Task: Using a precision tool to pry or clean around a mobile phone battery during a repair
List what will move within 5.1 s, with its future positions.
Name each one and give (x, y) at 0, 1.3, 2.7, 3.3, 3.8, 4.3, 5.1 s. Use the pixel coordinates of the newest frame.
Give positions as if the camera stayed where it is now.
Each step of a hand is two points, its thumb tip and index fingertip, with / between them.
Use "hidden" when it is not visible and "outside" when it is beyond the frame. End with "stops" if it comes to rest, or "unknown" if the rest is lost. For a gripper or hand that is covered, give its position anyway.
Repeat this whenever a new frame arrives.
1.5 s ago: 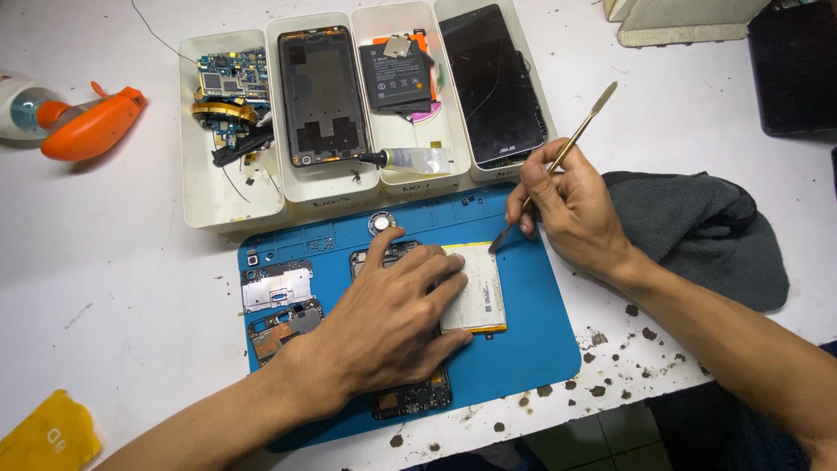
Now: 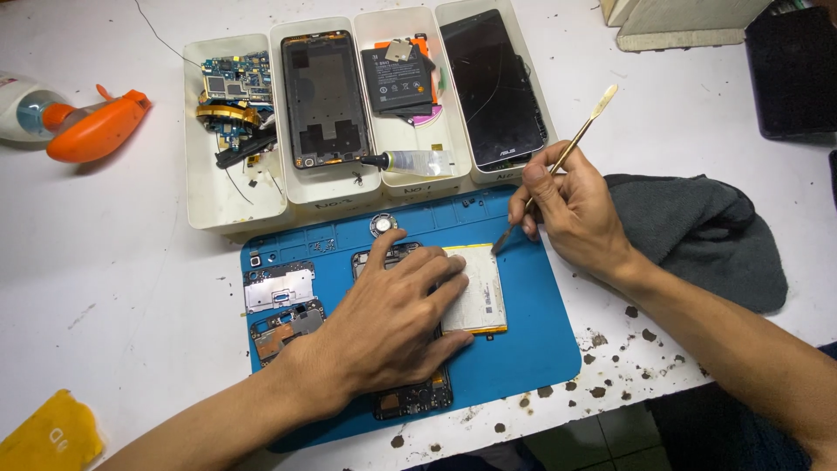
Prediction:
right hand: (527, 171)/(528, 176) (520, 179)/(524, 179) (524, 174)/(526, 178) (520, 180)/(522, 182) (522, 176)/(523, 180) (532, 170)/(526, 176) (514, 182)/(516, 176)

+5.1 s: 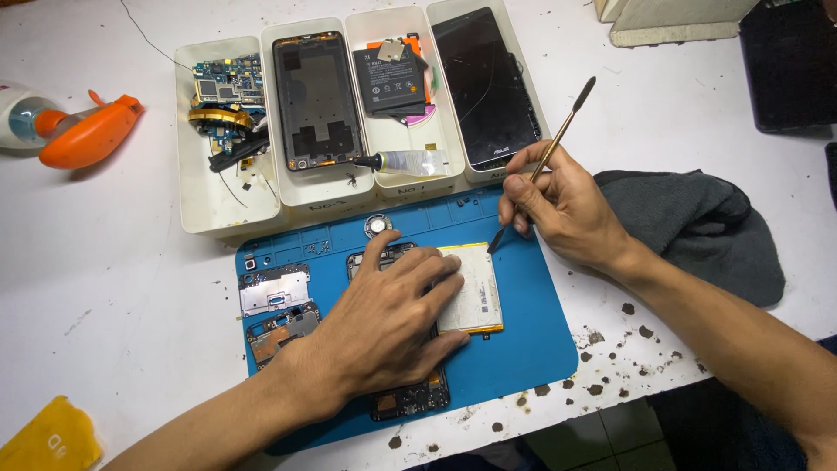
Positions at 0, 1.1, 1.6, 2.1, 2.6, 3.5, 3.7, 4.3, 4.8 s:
left hand: (469, 344)/(459, 284) (469, 343)/(457, 283) (470, 344)/(459, 284) (470, 343)/(458, 283) (469, 344)/(458, 284) (470, 344)/(459, 284) (468, 343)/(459, 283) (469, 344)/(458, 284) (429, 327)/(440, 281)
right hand: (508, 181)/(510, 174) (507, 181)/(511, 175) (506, 183)/(513, 177) (506, 185)/(513, 182) (505, 188)/(512, 185) (503, 186)/(510, 183) (505, 181)/(514, 180) (512, 182)/(511, 167) (527, 167)/(517, 174)

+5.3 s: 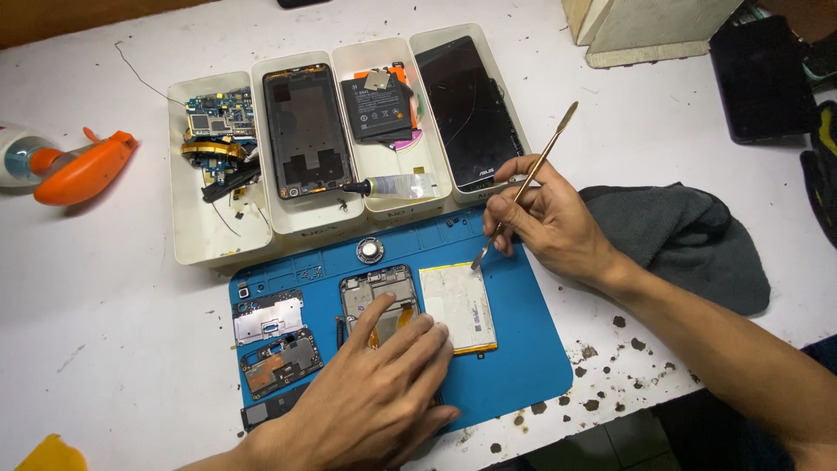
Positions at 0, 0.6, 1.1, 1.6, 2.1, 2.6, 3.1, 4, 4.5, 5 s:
left hand: (459, 417)/(447, 346) (471, 431)/(461, 343) (470, 418)/(456, 348) stops
right hand: (492, 204)/(496, 183) (497, 197)/(503, 191) (496, 199)/(506, 197) (494, 202)/(503, 200) (492, 206)/(501, 202) (492, 204)/(499, 202) (493, 201)/(500, 198) (494, 206)/(501, 206) (494, 208)/(502, 209) (497, 201)/(505, 200)

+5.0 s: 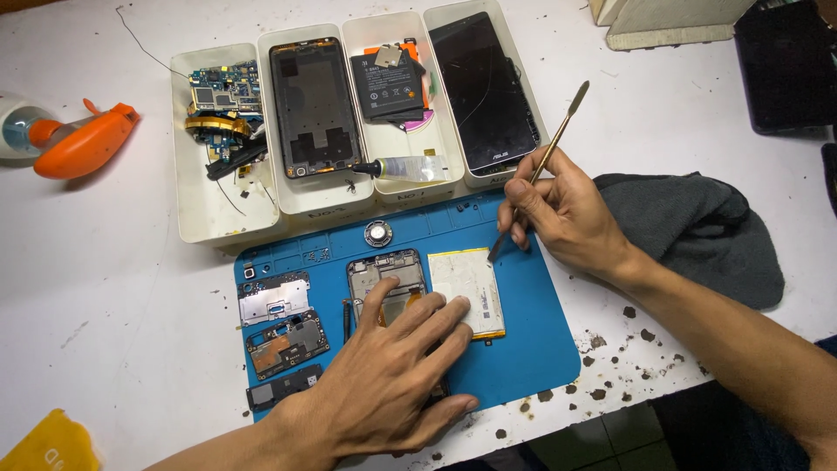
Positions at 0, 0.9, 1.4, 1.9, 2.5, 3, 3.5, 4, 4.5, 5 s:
double-ended metal pry tool: (539, 171) (531, 171) (528, 166) (521, 171) (525, 170) (521, 169) (525, 168) (526, 170) stops
right hand: (510, 186)/(518, 186) (500, 188)/(509, 186) (503, 179)/(497, 179) (496, 187)/(499, 196) (500, 183)/(501, 188) (497, 184)/(497, 192) (500, 184)/(500, 191) (502, 186)/(501, 193) (502, 187)/(502, 196) (496, 191)/(496, 199)

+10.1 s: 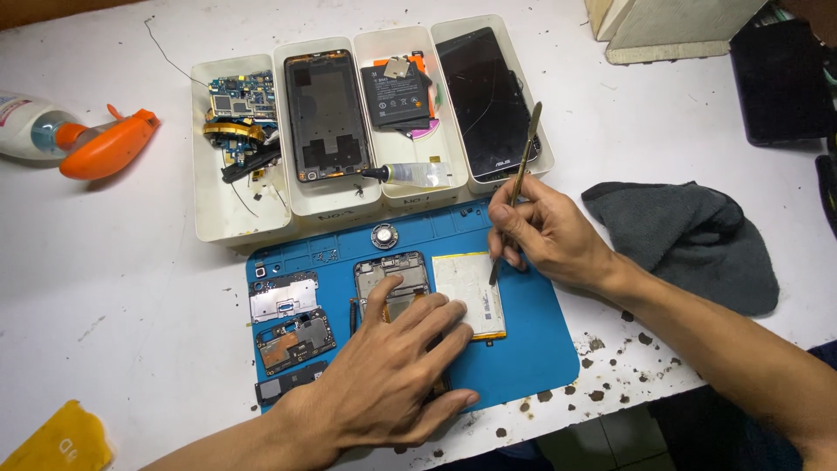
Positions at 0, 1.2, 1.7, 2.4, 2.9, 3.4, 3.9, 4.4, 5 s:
double-ended metal pry tool: (515, 194) (523, 187) (523, 187) (523, 186) (523, 190) (549, 172) (536, 189) (529, 194) (537, 190)
left hand: (476, 399)/(466, 335) (477, 400)/(467, 334) (476, 401)/(466, 334) (473, 387)/(466, 338) (466, 376)/(468, 339) (470, 387)/(469, 336) stops
right hand: (493, 210)/(495, 217) (502, 206)/(502, 211) (502, 204)/(503, 210) (501, 199)/(505, 209) (499, 208)/(501, 213) (524, 192)/(523, 195) (512, 207)/(508, 199) (506, 215)/(509, 214) (508, 213)/(511, 214)

